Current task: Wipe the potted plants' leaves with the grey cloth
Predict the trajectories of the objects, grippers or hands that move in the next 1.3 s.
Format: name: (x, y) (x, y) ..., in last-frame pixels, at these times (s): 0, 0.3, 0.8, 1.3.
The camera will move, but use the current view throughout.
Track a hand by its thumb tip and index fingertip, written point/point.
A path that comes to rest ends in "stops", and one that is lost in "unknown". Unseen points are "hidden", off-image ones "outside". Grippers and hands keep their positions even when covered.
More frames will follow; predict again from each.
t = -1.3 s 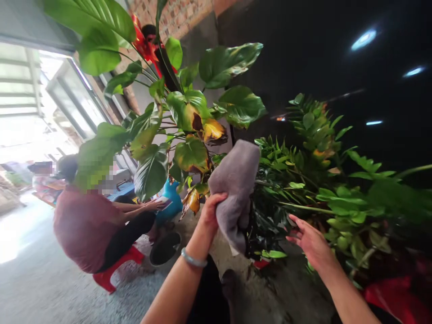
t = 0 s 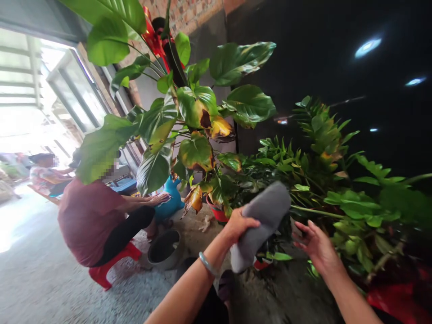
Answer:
grey cloth: (260, 223) (247, 210) (229, 236) (251, 277)
left hand: (259, 227)/(259, 217) (232, 212)/(234, 204) (220, 232)/(218, 224) (243, 281)/(241, 269)
right hand: (304, 222)/(300, 225) (303, 224)/(300, 227) (300, 225)/(299, 226) (287, 228)/(285, 228)

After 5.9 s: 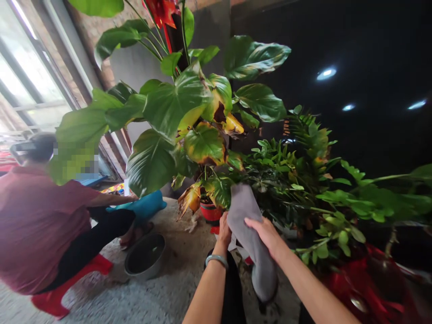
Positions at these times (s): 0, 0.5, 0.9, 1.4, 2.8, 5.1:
grey cloth: (252, 237) (262, 233) (289, 215) (312, 229) (289, 237) (259, 263)
right hand: (243, 220)/(242, 220) (255, 218)/(253, 218) (286, 206)/(283, 207) (309, 209)/(303, 208) (285, 216)/(284, 218) (247, 241)/(242, 237)

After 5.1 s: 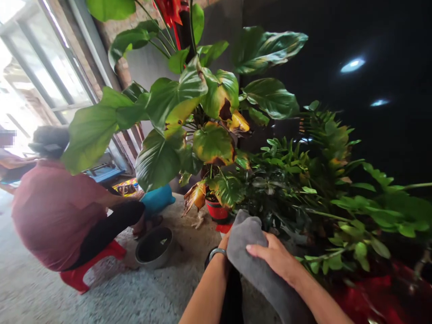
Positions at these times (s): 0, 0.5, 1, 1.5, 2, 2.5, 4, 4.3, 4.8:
grey cloth: (260, 265) (266, 258) (271, 257) (297, 231) (315, 231) (324, 225) (291, 270) (288, 262) (298, 239)
right hand: (248, 242)/(244, 238) (255, 238)/(251, 236) (263, 236)/(258, 231) (297, 215)/(290, 216) (313, 214)/(308, 215) (319, 211)/(312, 210) (287, 239)/(284, 240) (286, 231)/(282, 235) (298, 221)/(292, 224)

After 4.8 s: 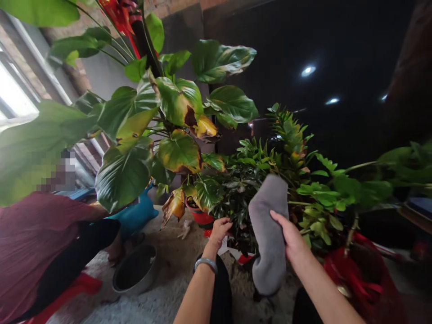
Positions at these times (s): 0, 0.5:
grey cloth: (269, 232) (272, 223)
right hand: (267, 215)/(264, 219) (273, 201)/(267, 203)

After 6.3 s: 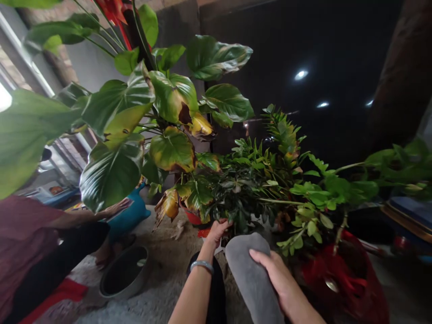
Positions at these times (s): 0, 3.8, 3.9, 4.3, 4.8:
grey cloth: hidden (238, 260) (242, 232) (259, 251) (263, 273)

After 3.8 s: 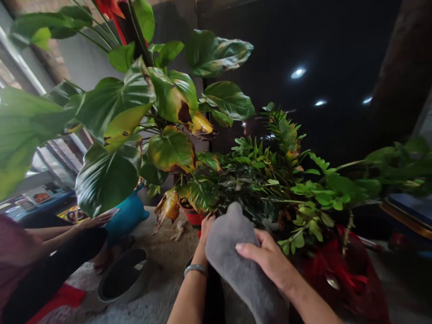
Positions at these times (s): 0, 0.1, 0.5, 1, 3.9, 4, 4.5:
grey cloth: (242, 263) (245, 234) (263, 253) (268, 274) (219, 269) (220, 224) (233, 221)
right hand: (238, 245)/(235, 239) (244, 226)/(241, 225) (260, 229)/(257, 227) (266, 246)/(260, 249) (220, 255)/(217, 248) (222, 216)/(221, 216) (236, 225)/(232, 220)

